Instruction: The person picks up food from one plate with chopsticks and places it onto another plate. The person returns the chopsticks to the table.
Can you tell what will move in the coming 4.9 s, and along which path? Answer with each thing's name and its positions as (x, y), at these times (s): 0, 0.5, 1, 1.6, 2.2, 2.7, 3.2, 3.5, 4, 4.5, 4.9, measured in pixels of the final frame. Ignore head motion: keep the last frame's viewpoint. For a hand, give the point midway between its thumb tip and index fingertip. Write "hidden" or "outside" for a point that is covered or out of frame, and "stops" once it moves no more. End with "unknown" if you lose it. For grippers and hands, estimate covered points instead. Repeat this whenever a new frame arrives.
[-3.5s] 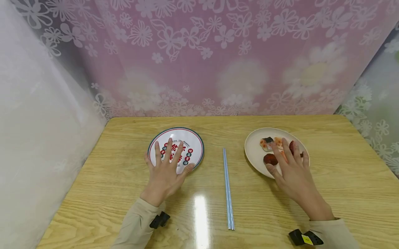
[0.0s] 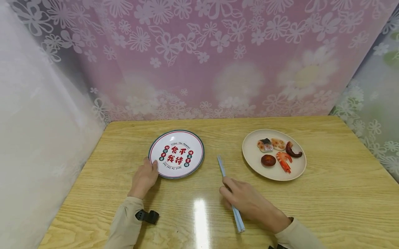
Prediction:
pair of light blue chopsticks: (229, 192) (236, 189) (252, 178) (276, 165) (304, 158) (325, 157) (320, 159) (318, 159) (316, 159) stops
right hand: (229, 193) (233, 186) (250, 175) (275, 157) (306, 149) (325, 150) (321, 151) (317, 151) (314, 152) stops

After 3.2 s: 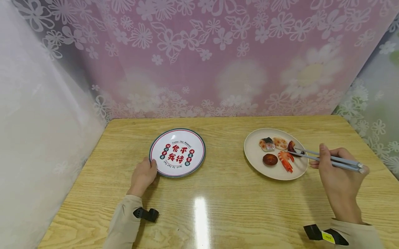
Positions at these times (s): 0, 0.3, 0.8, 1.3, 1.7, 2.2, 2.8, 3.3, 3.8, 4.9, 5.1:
pair of light blue chopsticks: (324, 158) (321, 159) (320, 159) (320, 160) (318, 159) (319, 159) (314, 159) (310, 159) (306, 159) (294, 161) (293, 161)
dark red octopus tentacle: (293, 151) (293, 150) (293, 149) (292, 148) (290, 147) (291, 145) (288, 142) (284, 140) (281, 140) (268, 139) (266, 139)
right hand: (325, 151) (320, 151) (317, 152) (318, 151) (316, 152) (316, 151) (312, 151) (308, 151) (305, 153) (292, 156) (291, 155)

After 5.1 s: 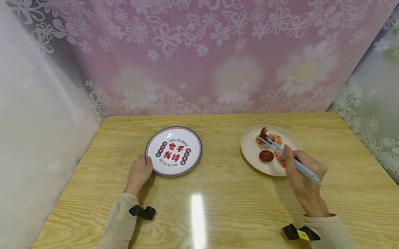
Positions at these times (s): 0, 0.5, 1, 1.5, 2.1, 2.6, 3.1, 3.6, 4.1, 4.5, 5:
pair of light blue chopsticks: (289, 158) (285, 158) (281, 158) (279, 158) (274, 158) (271, 159) (267, 159) (262, 159) (256, 160) (252, 160) (246, 161)
dark red octopus tentacle: (263, 136) (259, 136) (256, 134) (253, 134) (249, 135) (245, 135) (241, 136) (237, 136) (230, 137) (226, 138) (222, 140)
right hand: (287, 152) (283, 151) (279, 150) (276, 150) (271, 150) (268, 151) (263, 152) (258, 152) (251, 154) (247, 155) (242, 157)

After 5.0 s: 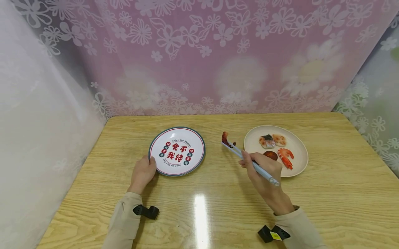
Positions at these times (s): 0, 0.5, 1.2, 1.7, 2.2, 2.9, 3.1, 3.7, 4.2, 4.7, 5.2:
pair of light blue chopsticks: (249, 162) (247, 163) (241, 162) (237, 161) (234, 161) (228, 161) (226, 160) (220, 161) (215, 160) (212, 159) (211, 159)
dark red octopus tentacle: (225, 140) (223, 140) (216, 140) (212, 141) (209, 140) (204, 141) (202, 141) (199, 142) (195, 143) stops
right hand: (246, 158) (243, 158) (237, 156) (233, 156) (231, 156) (225, 156) (223, 156) (219, 158) (214, 158) stops

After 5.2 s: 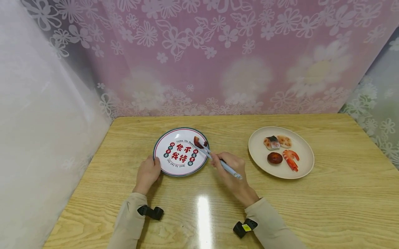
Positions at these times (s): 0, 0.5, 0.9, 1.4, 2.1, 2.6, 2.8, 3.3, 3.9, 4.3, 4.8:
pair of light blue chopsticks: (216, 160) (215, 160) (214, 159) (214, 160) (216, 160) (216, 162) (216, 161) (219, 162) (250, 161) (268, 153) (281, 149)
right hand: (216, 158) (215, 159) (214, 159) (214, 159) (216, 160) (217, 160) (218, 159) (221, 160) (247, 154) (266, 146) (279, 140)

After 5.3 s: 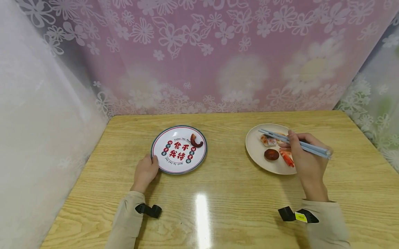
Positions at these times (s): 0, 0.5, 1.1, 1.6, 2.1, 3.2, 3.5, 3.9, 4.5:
pair of light blue chopsticks: (293, 142) (312, 141) (321, 144) (320, 144) (318, 145) (314, 145) (316, 146) (319, 147) (322, 150)
lotus root slice: (281, 139) (281, 139) (281, 139) (281, 139) (280, 138) (278, 134) (279, 133) (277, 133) (274, 130)
right hand: (292, 134) (310, 133) (321, 135) (321, 135) (319, 136) (312, 138) (316, 137) (322, 136) (326, 137)

